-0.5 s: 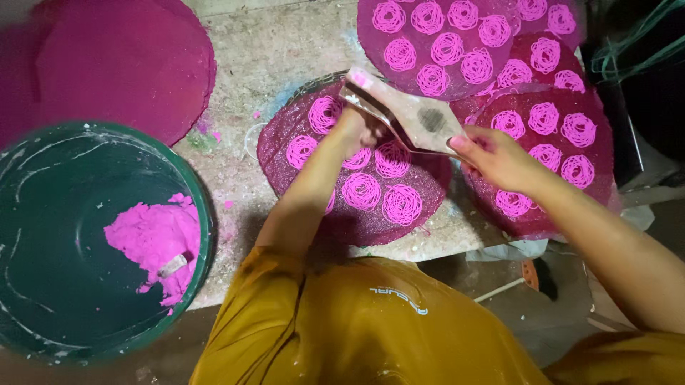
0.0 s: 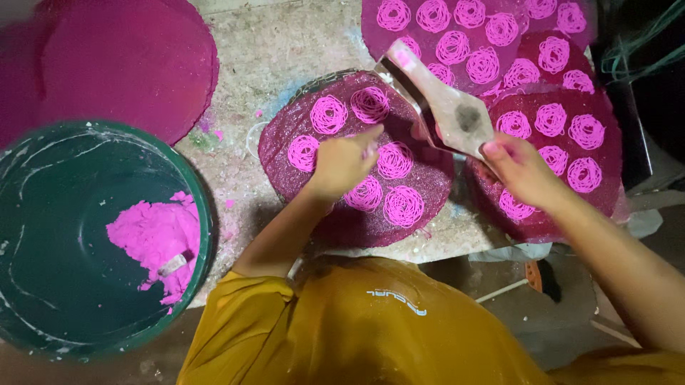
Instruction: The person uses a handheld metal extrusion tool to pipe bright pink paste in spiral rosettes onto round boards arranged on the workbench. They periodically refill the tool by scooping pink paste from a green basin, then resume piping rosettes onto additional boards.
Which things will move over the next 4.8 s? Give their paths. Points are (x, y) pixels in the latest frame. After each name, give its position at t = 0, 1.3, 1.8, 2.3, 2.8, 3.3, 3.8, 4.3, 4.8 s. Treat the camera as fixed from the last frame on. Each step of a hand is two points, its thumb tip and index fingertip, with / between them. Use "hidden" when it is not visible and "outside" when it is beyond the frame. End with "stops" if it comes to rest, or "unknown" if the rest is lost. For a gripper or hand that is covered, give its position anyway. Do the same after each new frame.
handheld extrusion press: (458, 115) (437, 75) (441, 68) (469, 78) (129, 330) outside outside outside outside
round pink mesh sheet: (128, 66) (128, 66) (128, 66) (128, 66) (128, 66) (88, 41) (95, 38) (240, 28) (353, 139)
left hand: (385, 136)/(383, 108) (337, 9)/(362, 34) (397, 46)/(415, 64) (402, 121)/(398, 71) (212, 324)/(209, 252) outside outside (12, 326)/outside (57, 322)/(40, 280)
right hand: (486, 145)/(476, 163) (464, 94)/(472, 95) (466, 88)/(475, 85) (484, 124)/(481, 116) (269, 86)/(266, 68) (136, 65)/(174, 40) outside (273, 24)/outside (413, 177)/(420, 147)

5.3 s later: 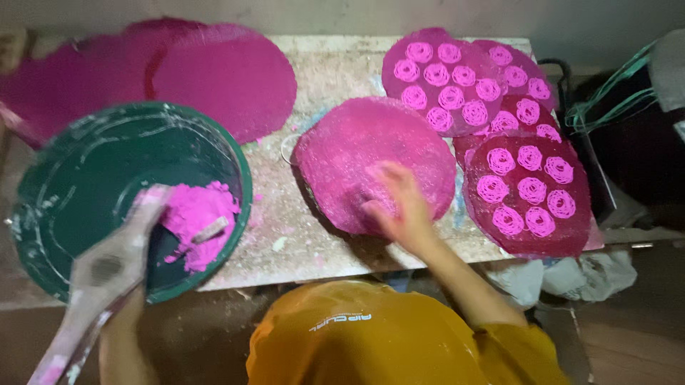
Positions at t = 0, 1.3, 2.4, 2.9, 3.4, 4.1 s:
handheld extrusion press: (110, 268) (122, 216) (66, 228) (74, 236) stops
round pink mesh sheet: (374, 163) (315, 156) stops
small flat spatula: (210, 230) hidden hidden (217, 212) (199, 223) (201, 216)
left hand: (157, 242)/(166, 212) (150, 241)/(164, 220) (84, 221)/(31, 211) (94, 224)/(36, 216) (92, 223)/(38, 216) (89, 226)/(35, 218)
right hand: (364, 206)/(369, 168) (157, 144)/(111, 132) (208, 211)/(199, 208) (241, 194)/(248, 191) (237, 204)/(225, 203) (222, 216)/(213, 217)

